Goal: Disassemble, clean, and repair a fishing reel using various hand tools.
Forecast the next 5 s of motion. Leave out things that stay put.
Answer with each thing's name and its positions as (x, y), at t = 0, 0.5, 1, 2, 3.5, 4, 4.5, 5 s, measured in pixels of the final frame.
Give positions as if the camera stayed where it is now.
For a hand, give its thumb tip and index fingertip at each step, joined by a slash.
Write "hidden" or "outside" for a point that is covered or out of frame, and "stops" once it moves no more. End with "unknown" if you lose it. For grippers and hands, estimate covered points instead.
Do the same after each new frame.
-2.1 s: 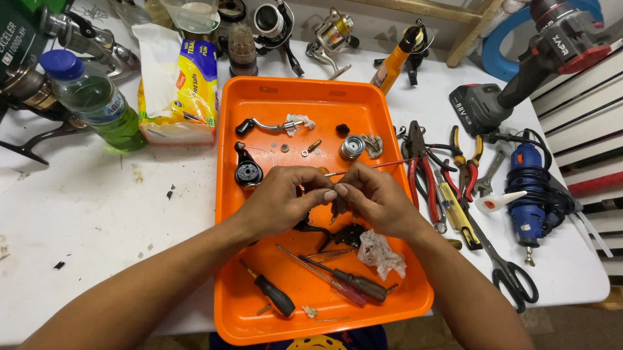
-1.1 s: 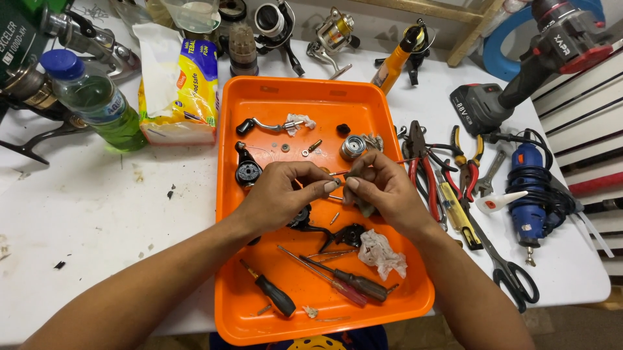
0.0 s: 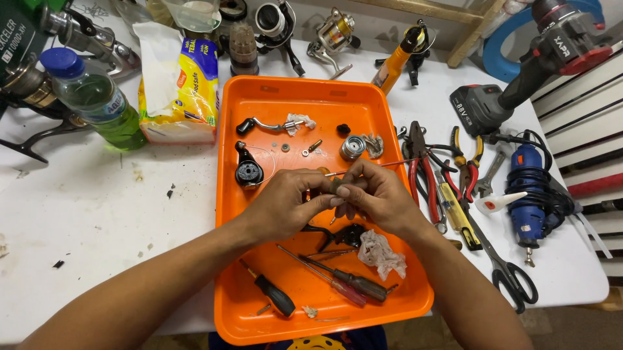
dark sandpaper strip: (340, 187) (341, 184) (339, 184) (346, 175) (334, 180) (333, 185) (357, 169) (350, 179)
left hand: (343, 200)/(340, 204) (345, 200)/(343, 204) (349, 203)/(343, 206) (334, 185)/(337, 179) (343, 195)/(337, 198) (345, 200)/(339, 200) (333, 187)/(333, 181) (337, 192)/(336, 184)
right hand: (338, 189)/(340, 187) (337, 186)/(340, 189) (332, 189)/(340, 194) (348, 178)/(346, 176) (331, 187)/(335, 192) (334, 189)/(337, 196) (355, 176)/(353, 167) (340, 185)/(344, 184)

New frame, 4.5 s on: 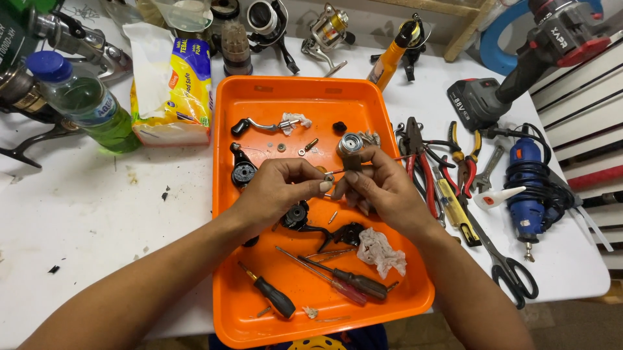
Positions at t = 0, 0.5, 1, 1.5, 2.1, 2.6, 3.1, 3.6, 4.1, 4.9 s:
dark sandpaper strip: (351, 168) (345, 178) (347, 172) (337, 177) (329, 180) (335, 177) (343, 174) (337, 178) stops
left hand: (328, 186)/(329, 181) (332, 191)/(331, 184) (326, 183)/(327, 177) (336, 194)/(337, 188) (331, 201)/(330, 198) (330, 196)/(332, 193) (325, 188)/(328, 187) (331, 191)/(333, 192) (333, 192)/(334, 188) (331, 193)/(334, 186)
right hand: (350, 175)/(347, 166) (335, 184)/(339, 183) (347, 173)/(341, 169) (336, 184)/(333, 182) (329, 190)/(332, 190) (335, 189)/(336, 190) (346, 182)/(347, 174) (339, 185)/(335, 183) stops

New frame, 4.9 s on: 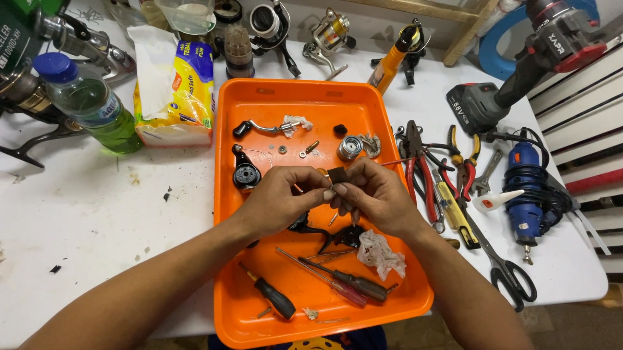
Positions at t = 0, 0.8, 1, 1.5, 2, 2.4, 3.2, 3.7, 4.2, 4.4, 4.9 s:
left hand: (332, 194)/(335, 187) (334, 201)/(334, 200) (334, 196)/(337, 193) (332, 191)/(333, 192) (337, 198)/(337, 199) (337, 197)/(340, 198) (336, 195)/(335, 198) (335, 193)/(332, 196) stops
right hand: (341, 187)/(340, 184) (335, 190)/(335, 186) (348, 180)/(349, 181) (338, 186)/(340, 183) (335, 188)/(336, 188) (335, 187)/(336, 187) (335, 188)/(336, 188) (334, 186)/(334, 194) (334, 186)/(336, 196) (333, 188)/(338, 206) (338, 179)/(344, 204)

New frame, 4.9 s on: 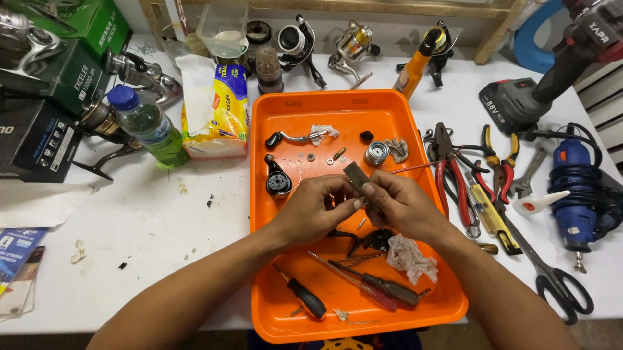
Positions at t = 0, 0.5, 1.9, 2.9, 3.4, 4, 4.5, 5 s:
dark sandpaper strip: (359, 181) (360, 181) (355, 186) (349, 192) (350, 187) (362, 165) (349, 177) (350, 180)
left hand: (360, 204)/(357, 204) (357, 193)/(358, 191) (362, 202)/(365, 198) (364, 205)/(365, 207) (366, 203)/(363, 204) (356, 194)/(357, 192) (362, 202)/(363, 202) (361, 202)/(360, 202)
right hand: (364, 185)/(371, 209) (363, 187)/(364, 206) (362, 191)/(367, 204) (357, 196)/(371, 210) (357, 193)/(370, 206) (373, 175)/(365, 189) (362, 191)/(366, 207) (361, 195)/(368, 208)

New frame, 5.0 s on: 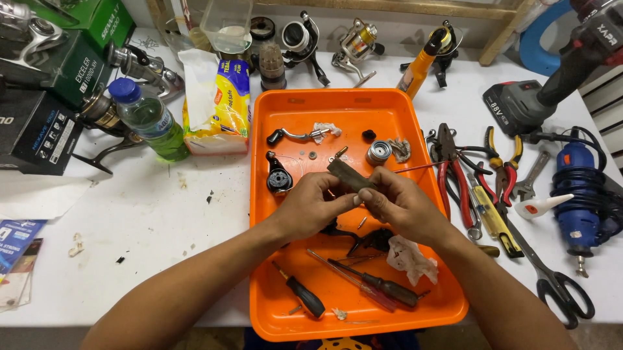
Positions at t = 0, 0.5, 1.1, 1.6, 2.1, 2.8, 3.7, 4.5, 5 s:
dark sandpaper strip: (351, 177) (362, 168) (360, 175) (355, 171) (356, 172) (363, 174) (362, 173) (368, 177) (360, 174)
left hand: (362, 199)/(362, 200) (356, 188)/(357, 187) (362, 196)/(362, 197) (361, 197)/(359, 196) (362, 194)/(361, 195) (361, 193)/(363, 193) (356, 194)/(358, 192) (355, 193)/(354, 192) (362, 197)/(362, 196)
right hand: (363, 192)/(369, 206) (370, 179)/(369, 203) (368, 184)/(367, 188) (365, 187)/(364, 190) (366, 190)/(362, 188) (366, 190)/(367, 193) (368, 191)/(370, 199) (373, 184)/(372, 195) (366, 192)/(364, 191)

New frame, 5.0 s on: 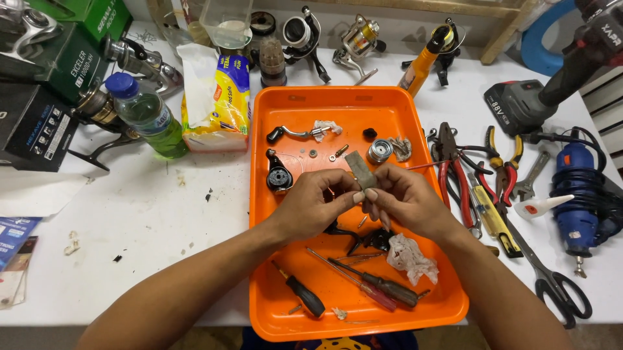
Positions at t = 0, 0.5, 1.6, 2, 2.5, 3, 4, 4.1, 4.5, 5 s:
right hand: (367, 191)/(365, 190) (366, 192)/(366, 199) (364, 193)/(376, 194) (363, 194)/(365, 201) (362, 196)/(367, 204) (365, 192)/(364, 200) (366, 194)/(371, 201) (365, 193)/(368, 199) (365, 194)/(368, 199) (365, 194)/(365, 203)

